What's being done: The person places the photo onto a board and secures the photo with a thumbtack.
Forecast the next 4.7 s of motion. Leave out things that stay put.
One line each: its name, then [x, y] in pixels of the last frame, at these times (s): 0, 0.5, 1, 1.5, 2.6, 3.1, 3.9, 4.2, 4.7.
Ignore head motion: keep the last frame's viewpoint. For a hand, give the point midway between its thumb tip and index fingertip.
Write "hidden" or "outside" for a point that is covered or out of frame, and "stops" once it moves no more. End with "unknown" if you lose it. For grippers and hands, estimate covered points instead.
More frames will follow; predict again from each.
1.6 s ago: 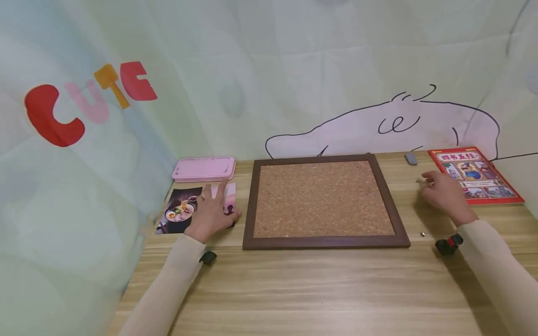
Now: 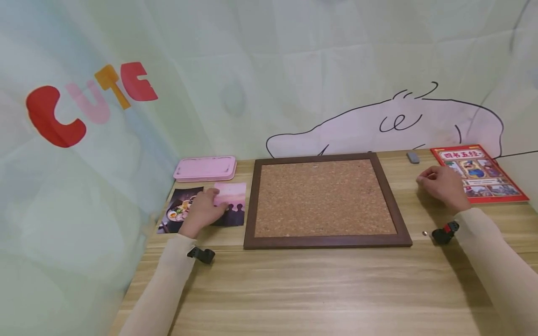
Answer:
pink sunset silhouette photo: [230, 204] [227, 202] [232, 195] [249, 194] [271, 192] [277, 191] [283, 193] stops
silver thumbtack: [418, 180] [419, 179] [416, 172] [405, 169] [368, 173] [356, 173] [333, 171] [321, 170] [303, 169]
left hand: [213, 196] [205, 196] [211, 188] [228, 184] [250, 182] [256, 183] [260, 185] stops
right hand: [407, 178] [409, 177] [404, 173] [392, 170] [357, 172] [345, 172] [322, 170] [311, 170] [292, 170]

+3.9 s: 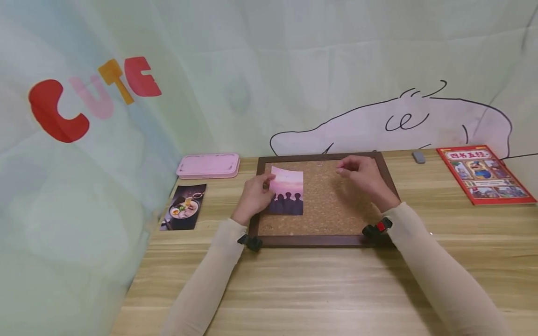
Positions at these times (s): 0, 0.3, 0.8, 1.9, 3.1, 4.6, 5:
silver thumbtack: [338, 170] [325, 169] [307, 168] [289, 175] [286, 178] stops
left hand: [264, 183] [264, 185] [265, 187] [270, 193] stops
right hand: [327, 169] [316, 168] [297, 168] [279, 174] [277, 178] stops

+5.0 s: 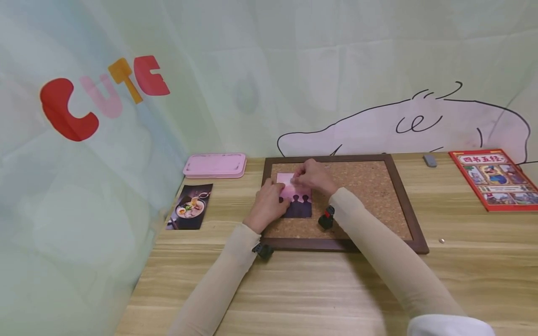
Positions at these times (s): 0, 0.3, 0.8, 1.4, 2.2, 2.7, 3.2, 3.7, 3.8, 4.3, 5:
right hand: [284, 181] [285, 181] [285, 178] [285, 176] [285, 178] [286, 179] [286, 176] [287, 177] [287, 177] [286, 176] [302, 177]

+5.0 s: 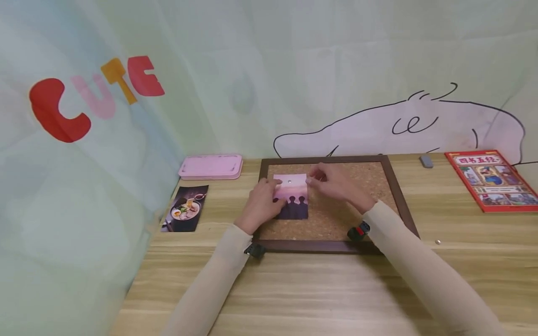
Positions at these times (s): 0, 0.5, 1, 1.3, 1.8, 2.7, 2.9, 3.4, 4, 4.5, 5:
silver thumbtack: [438, 242] [438, 242] [438, 242] [438, 242] [438, 242] [438, 242] [438, 242] [438, 242] [438, 238] [439, 237] [437, 230]
left hand: [273, 190] [263, 191] [244, 195] [238, 197] [232, 200] [205, 199] [200, 199] [191, 199] [188, 202] [185, 207] [185, 209]
right hand: [298, 178] [321, 181] [340, 187] [353, 190] [375, 195] [408, 209] [413, 217] [418, 231] [422, 235] [424, 236] [422, 228]

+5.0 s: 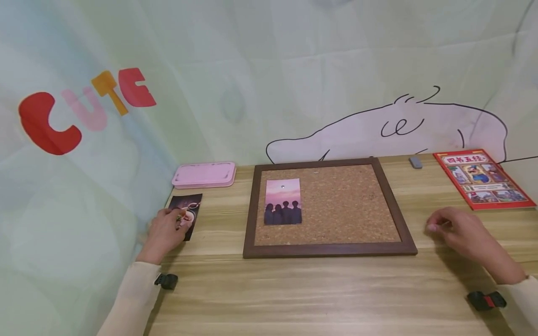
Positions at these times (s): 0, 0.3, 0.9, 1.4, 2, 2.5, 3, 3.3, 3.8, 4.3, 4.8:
ramen bowl photo: [185, 216] [185, 216] [186, 215] [188, 216] [200, 212] [205, 212] [211, 207] [215, 202] [225, 196] [243, 194] [255, 193]
silver thumbtack: [428, 229] [426, 221] [426, 217] [422, 214] [417, 214] [413, 211] [408, 208] [403, 205] [398, 204] [391, 200] [384, 200]
left hand: [179, 217] [180, 217] [180, 216] [175, 212] [178, 208] [184, 205] [190, 199] [193, 196] [206, 193] [222, 189] [235, 189]
right hand: [414, 227] [414, 221] [414, 216] [409, 213] [406, 215] [401, 212] [395, 208] [390, 206] [386, 204] [379, 202] [373, 200]

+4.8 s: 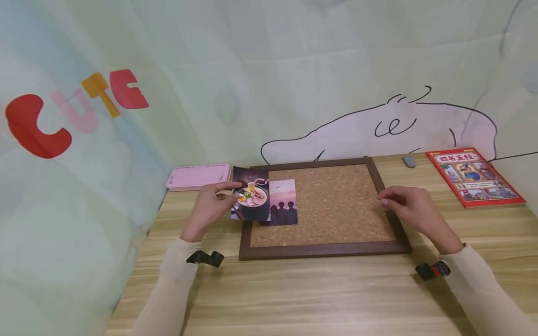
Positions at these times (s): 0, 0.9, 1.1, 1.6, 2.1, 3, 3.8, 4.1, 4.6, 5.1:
ramen bowl photo: [250, 194] [274, 197] [277, 197] [290, 190] [306, 191] [328, 190] [344, 192] [349, 194] [354, 199] [356, 199]
silver thumbtack: [379, 199] [371, 197] [370, 196] [365, 192] [361, 188] [357, 185] [358, 181] stops
left hand: [231, 190] [253, 192] [257, 191] [269, 188] [284, 189] [305, 187] [320, 188] [325, 190] [329, 196] [332, 197]
right hand: [368, 199] [359, 197] [359, 196] [353, 192] [349, 189] [347, 185] [348, 182] stops

